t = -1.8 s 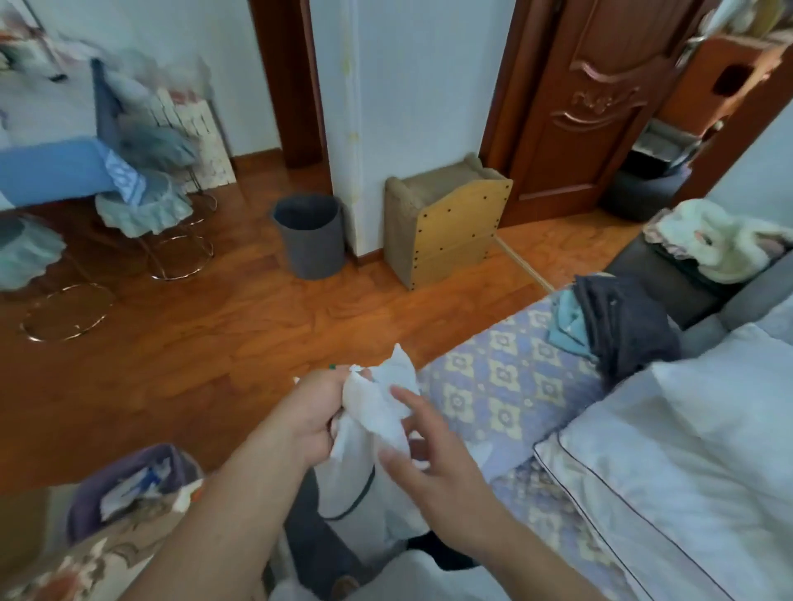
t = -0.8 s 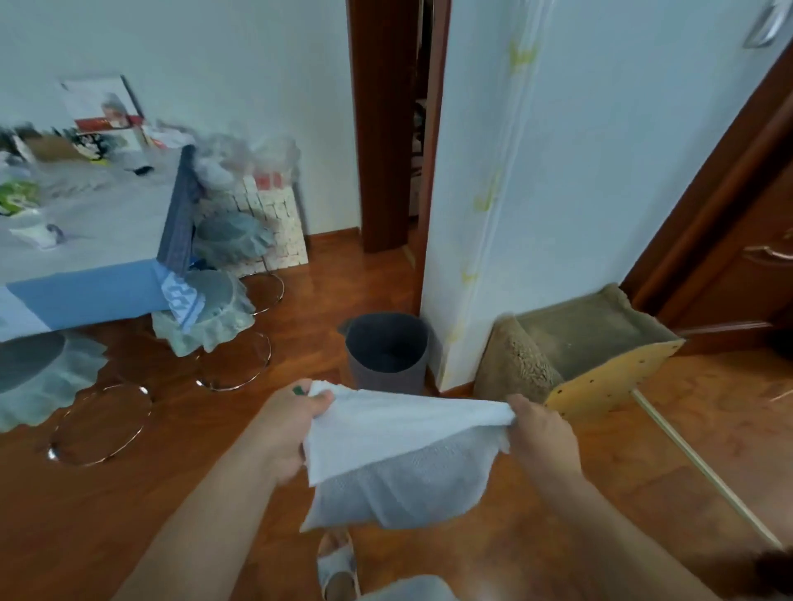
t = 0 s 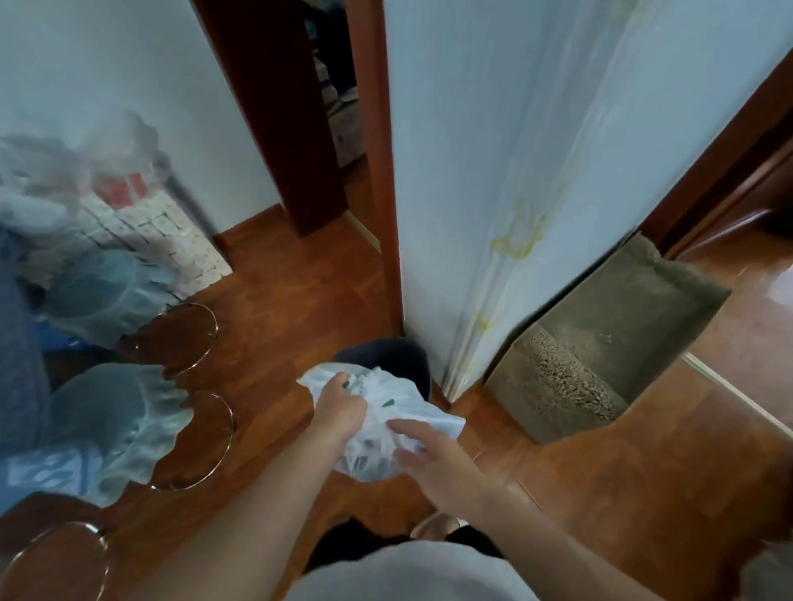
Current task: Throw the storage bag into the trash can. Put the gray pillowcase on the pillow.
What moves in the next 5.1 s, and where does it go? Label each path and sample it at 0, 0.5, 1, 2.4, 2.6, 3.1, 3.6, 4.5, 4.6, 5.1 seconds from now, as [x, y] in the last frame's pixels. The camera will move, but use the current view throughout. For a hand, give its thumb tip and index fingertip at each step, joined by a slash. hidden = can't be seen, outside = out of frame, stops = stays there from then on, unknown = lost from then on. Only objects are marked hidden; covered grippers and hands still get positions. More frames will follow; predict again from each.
white storage bag: [382, 415] [377, 349] [385, 382] hidden hidden hidden hidden hidden hidden hidden
left hand: [354, 404]/[345, 370] [362, 373]/[371, 356] [363, 373]/[355, 372] unknown
right hand: [395, 452]/[385, 429] [460, 434]/[451, 426] [415, 423]/[412, 419] unknown

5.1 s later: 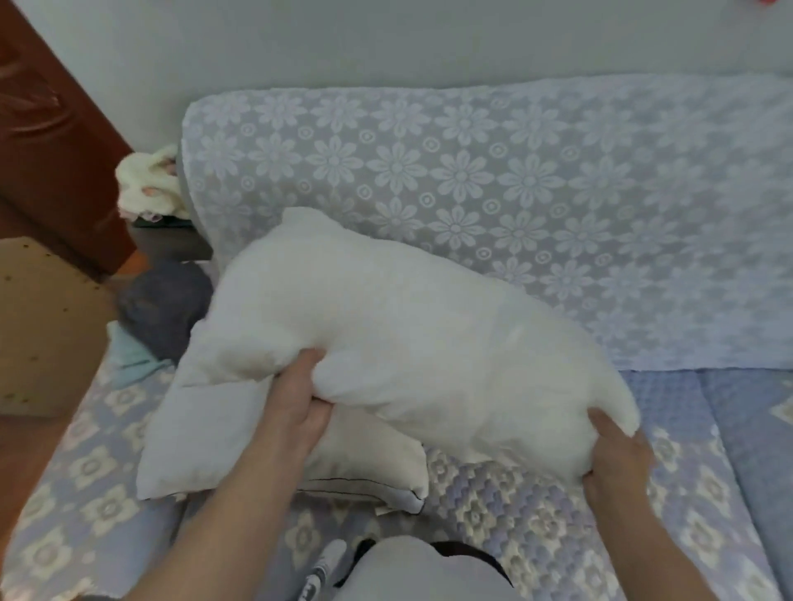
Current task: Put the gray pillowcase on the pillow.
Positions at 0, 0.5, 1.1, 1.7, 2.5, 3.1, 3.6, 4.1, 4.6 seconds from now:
plain white pillow: [415, 347] [581, 434] stops
white pillow with dark red piping: [235, 434] [235, 434] [318, 400] [313, 520] stops
gray zippered pillowcase: [164, 304] [164, 304] [164, 304] [175, 304] [210, 335] [318, 333] [254, 397] [288, 419] [306, 446]
left hand: [330, 356]/[332, 335] [363, 474]/[366, 476] [198, 477]/[198, 486] [186, 343]/[182, 356] [247, 417]/[240, 418] [21, 365]/[36, 352] [107, 487]/[116, 452] [357, 467]/[355, 426] [371, 498]/[373, 487]
right hand: [595, 410]/[598, 409] [500, 450]/[505, 441] [416, 430]/[429, 446] [290, 368]/[307, 350] [242, 351]/[244, 352] [420, 194]/[406, 200] [364, 465]/[394, 451] [441, 448]/[441, 453] [446, 501]/[440, 500]

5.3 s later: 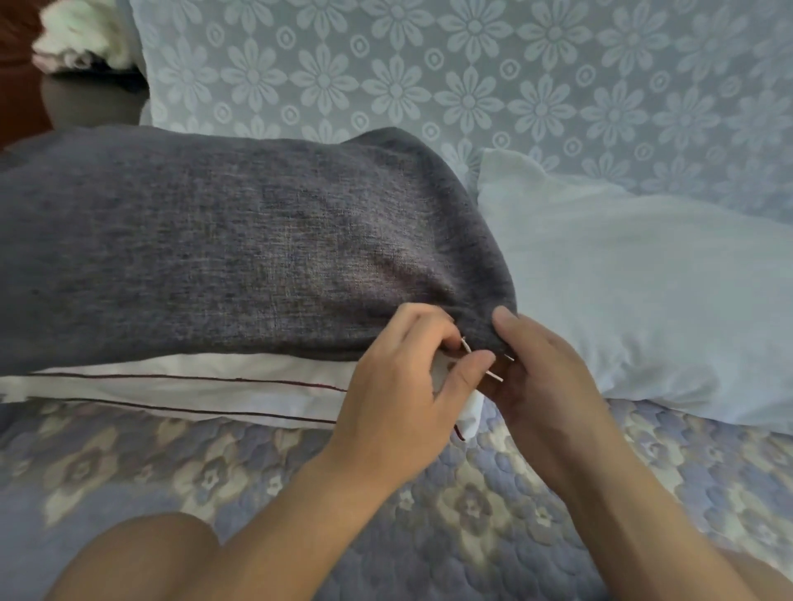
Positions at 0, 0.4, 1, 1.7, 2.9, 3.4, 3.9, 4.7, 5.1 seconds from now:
white pillow with dark red piping: [229, 369] [229, 369] [229, 369] [229, 369] [324, 324] [540, 512] [398, 528] stops
gray zippered pillowcase: [248, 248] [248, 247] [224, 224] [105, 139] [243, 213] [451, 346] [450, 396] [427, 439] [474, 343]
left hand: [478, 347]/[455, 347] [456, 313]/[456, 334] [327, 281]/[318, 298] outside [55, 220]/[55, 244] [264, 370]/[252, 361] [349, 507]/[331, 444] [384, 478]/[326, 344] [10, 154]/[58, 170]
right hand: [493, 313]/[459, 333] [468, 305]/[471, 319] [559, 258]/[596, 248] [330, 148]/[327, 140] [437, 254]/[440, 262] [655, 403]/[678, 404] [562, 506]/[531, 402] [461, 164]/[482, 181] [499, 299]/[496, 263]

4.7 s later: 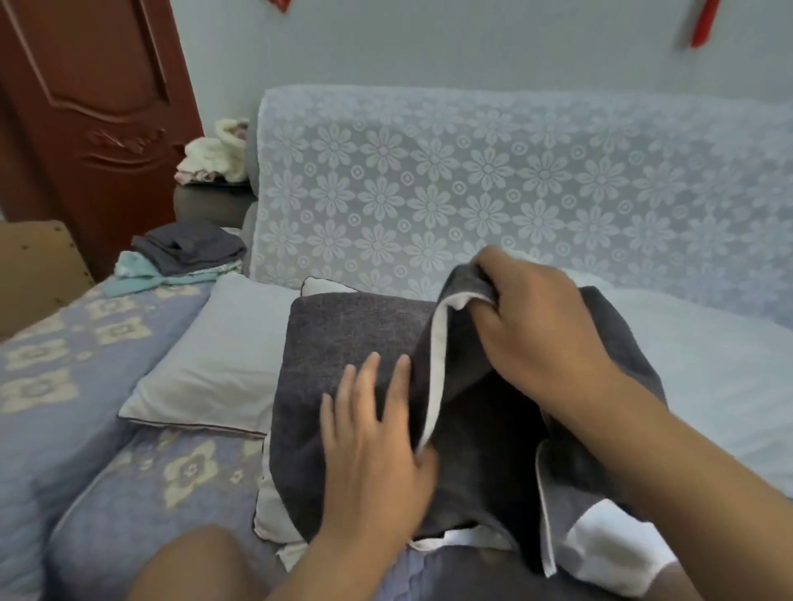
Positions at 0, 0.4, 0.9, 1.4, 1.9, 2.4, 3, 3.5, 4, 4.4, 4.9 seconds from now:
gray zippered pillowcase: [458, 403] [483, 371] [545, 34] [489, 384] [473, 385] [500, 382] [469, 348] [466, 323] [463, 316] [456, 318] [448, 329]
left hand: [429, 448]/[401, 365] [265, 264]/[282, 271] outside [359, 353]/[362, 339] [311, 378]/[328, 359] [379, 403]/[364, 315] [389, 313]/[353, 253] [355, 233]/[367, 221] [324, 244]/[337, 225] [387, 266]/[382, 248] [339, 251]/[358, 246]
right hand: [475, 286]/[482, 293] [494, 343]/[494, 326] outside [567, 337]/[559, 336] [541, 346]/[526, 335] [451, 330]/[418, 293] [506, 242]/[460, 201] [456, 221]/[444, 209] [412, 203]/[417, 191] [441, 196]/[420, 204] [383, 233]/[389, 241]

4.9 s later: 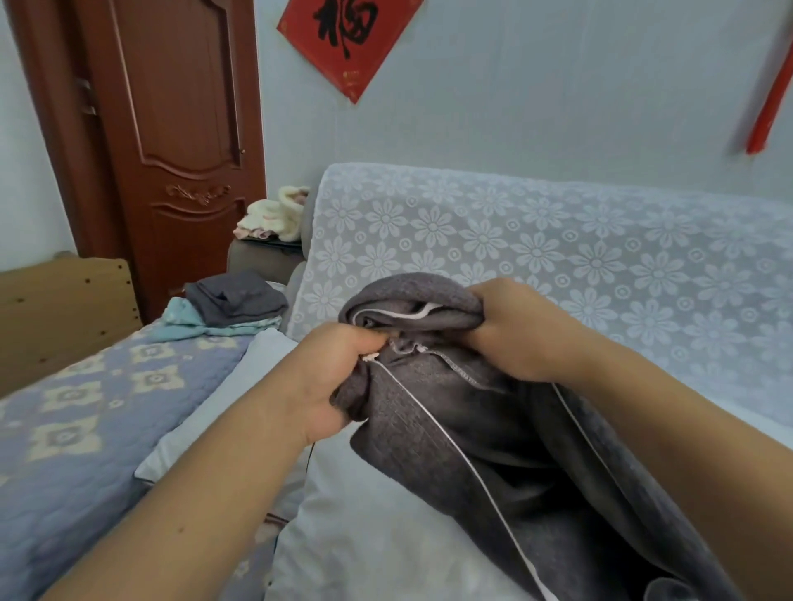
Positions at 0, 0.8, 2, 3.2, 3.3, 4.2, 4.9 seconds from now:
gray zippered pillowcase: [508, 440] [512, 335] [341, 347] [351, 351] [351, 352] [361, 393] [360, 411]
left hand: [397, 342]/[418, 339] [395, 163]/[391, 154] [304, 357]/[297, 349] [358, 360]/[352, 362] [351, 367]/[350, 357] [312, 455]/[313, 441] [316, 508]/[322, 485]
right hand: [446, 329]/[451, 337] [465, 190]/[473, 182] [382, 371]/[382, 365] [417, 366]/[423, 360] [416, 376]/[424, 369] [446, 412]/[438, 386] [420, 412]/[402, 390]

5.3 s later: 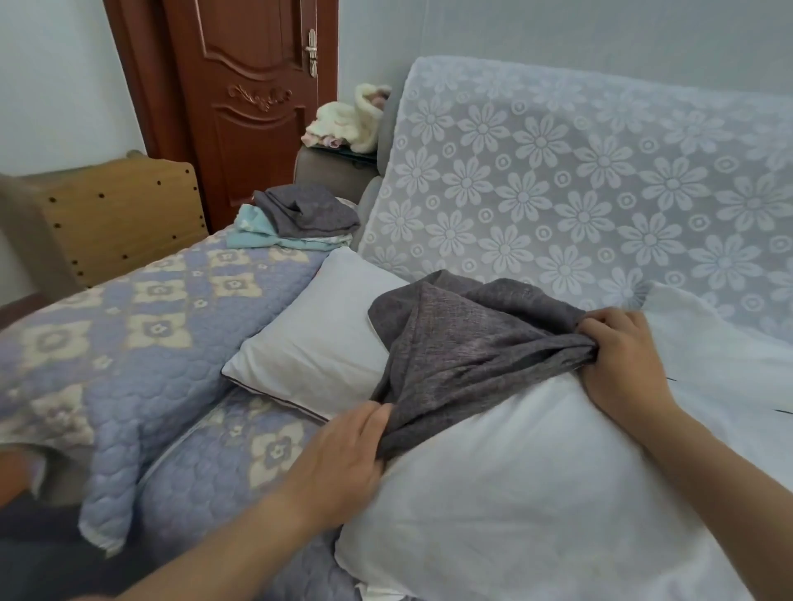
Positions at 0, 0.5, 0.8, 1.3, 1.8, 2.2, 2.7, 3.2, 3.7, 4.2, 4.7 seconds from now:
white pillow with dark red piping: [533, 496] [533, 496] [533, 496] outside outside outside outside outside outside outside outside
gray zippered pillowcase: [471, 351] [507, 374] [494, 405] [523, 467] [530, 493] [549, 454] [545, 505] [503, 462] [504, 475] [510, 490] [534, 502]
left hand: [378, 450]/[393, 409] [379, 461]/[392, 449] [390, 343]/[396, 349] [494, 408]/[475, 377] [459, 437]/[472, 388] [434, 354]/[426, 366] [442, 423]/[429, 392] [392, 516]/[392, 508] [391, 546]/[403, 533] [315, 478]/[326, 482] [364, 498]/[371, 499]
right hand: [591, 357]/[579, 344] [641, 407]/[634, 399] [614, 466]/[607, 428] [658, 466]/[636, 466] [584, 371]/[591, 395] outside [423, 381]/[424, 341] [477, 440]/[487, 387] [469, 422]/[491, 420] [449, 390]/[461, 356] [486, 406]/[487, 380]

